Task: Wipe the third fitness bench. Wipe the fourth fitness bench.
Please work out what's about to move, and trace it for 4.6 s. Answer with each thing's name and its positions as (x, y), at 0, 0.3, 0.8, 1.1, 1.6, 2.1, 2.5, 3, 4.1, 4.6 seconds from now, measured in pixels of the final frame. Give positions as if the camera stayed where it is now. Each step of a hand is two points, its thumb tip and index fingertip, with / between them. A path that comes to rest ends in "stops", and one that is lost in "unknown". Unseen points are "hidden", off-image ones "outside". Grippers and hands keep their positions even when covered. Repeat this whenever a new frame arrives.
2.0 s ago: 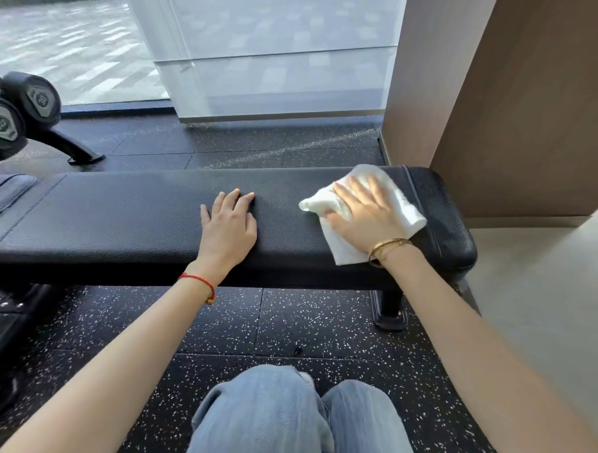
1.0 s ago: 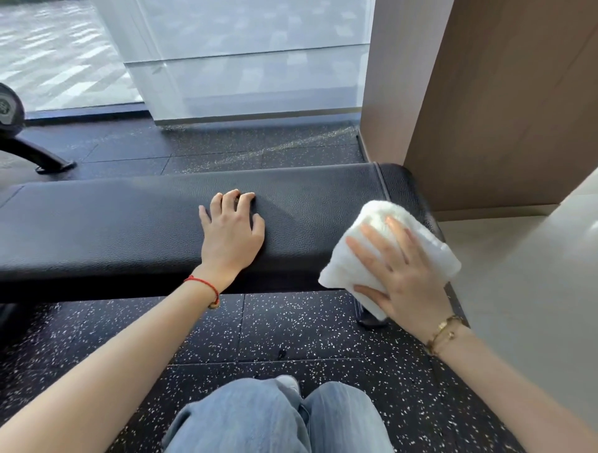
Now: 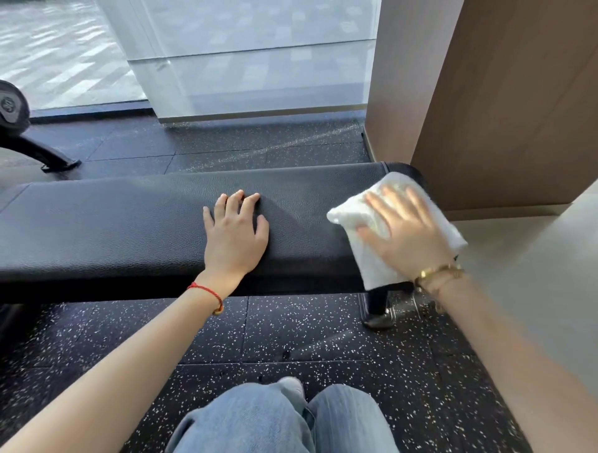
white towel: (394, 228) (336, 211) (338, 186) (300, 219) (331, 184) outside hidden hidden outside outside
left hand: (259, 217)/(254, 197) (259, 218)/(253, 198) (228, 217)/(221, 199) (222, 219)/(216, 201) (218, 172)/(218, 156) outside unknown
right hand: (360, 219)/(365, 194) (308, 207)/(308, 180) (312, 181)/(313, 158) (275, 214)/(269, 192) (317, 166)/(313, 159) outside unknown

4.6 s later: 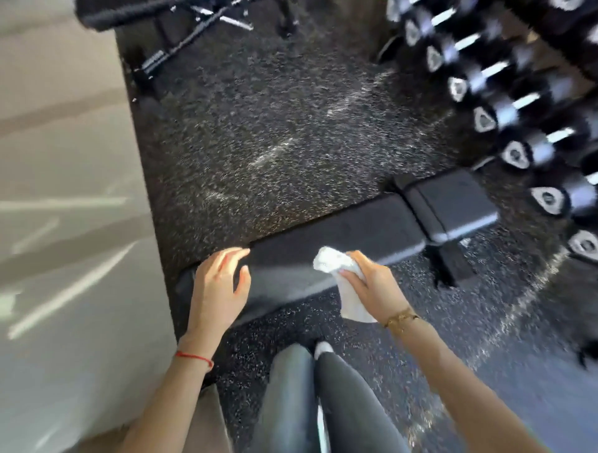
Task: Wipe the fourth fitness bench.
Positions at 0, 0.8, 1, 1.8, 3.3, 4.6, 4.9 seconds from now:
white towel: (347, 282) (272, 295) (250, 301) (263, 302) (272, 296) (298, 287) (328, 278)
left hand: (242, 266)/(246, 253) (212, 311)/(207, 300) (209, 312)/(206, 301) (207, 312)/(205, 300) (232, 303)/(229, 291) (259, 292)/(255, 280) (275, 284)/(270, 273)
right hand: (341, 269)/(343, 260) (261, 312)/(252, 291) (240, 320)/(231, 299) (251, 316)/(246, 300) (262, 313)/(257, 293) (286, 305)/(281, 282) (314, 292)/(313, 272)

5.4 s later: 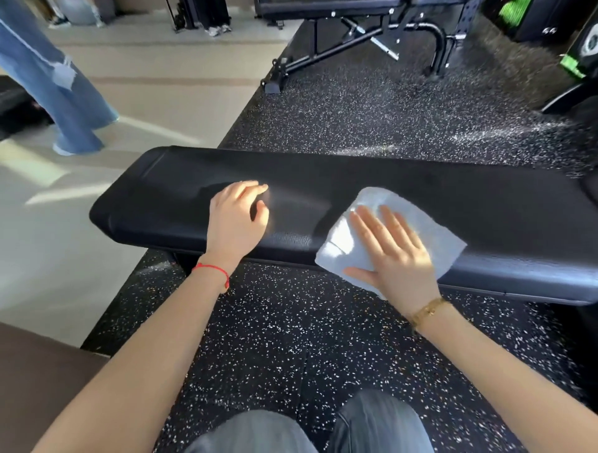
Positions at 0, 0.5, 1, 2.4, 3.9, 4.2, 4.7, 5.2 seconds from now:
white towel: (389, 240) (431, 245) (469, 251) (557, 267) (526, 231) (540, 222) outside hidden
left hand: (257, 202)/(263, 190) (306, 203)/(308, 191) (332, 210)/(332, 197) (397, 217)/(395, 205) (420, 200)/(420, 190) (419, 187)/(419, 181) outside unknown
right hand: (344, 261)/(364, 210) (382, 269)/(404, 218) (414, 273)/(441, 222) (494, 282)/(520, 232) (491, 217)/(493, 194) (517, 211)/(503, 207) outside unknown

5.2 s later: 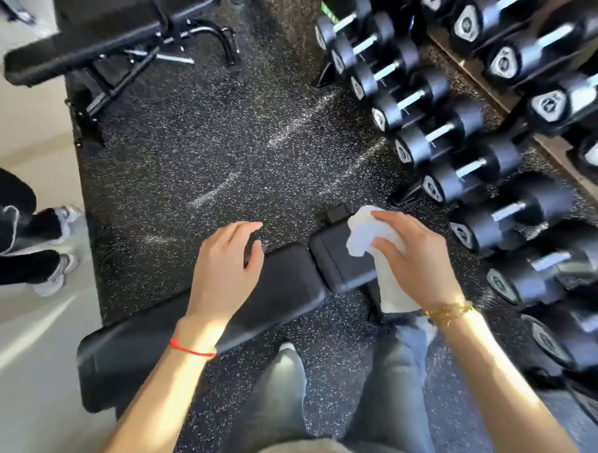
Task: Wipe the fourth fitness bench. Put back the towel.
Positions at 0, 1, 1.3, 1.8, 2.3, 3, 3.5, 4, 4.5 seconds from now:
white towel: (385, 256) (546, 64) (477, 15) outside outside outside outside outside outside
left hand: (254, 241)/(257, 225) (439, 78)/(428, 70) (396, 21)/(388, 14) outside outside outside outside outside outside
right hand: (376, 239)/(374, 214) (533, 52)/(526, 32) (465, 2)/outside outside outside outside outside outside outside

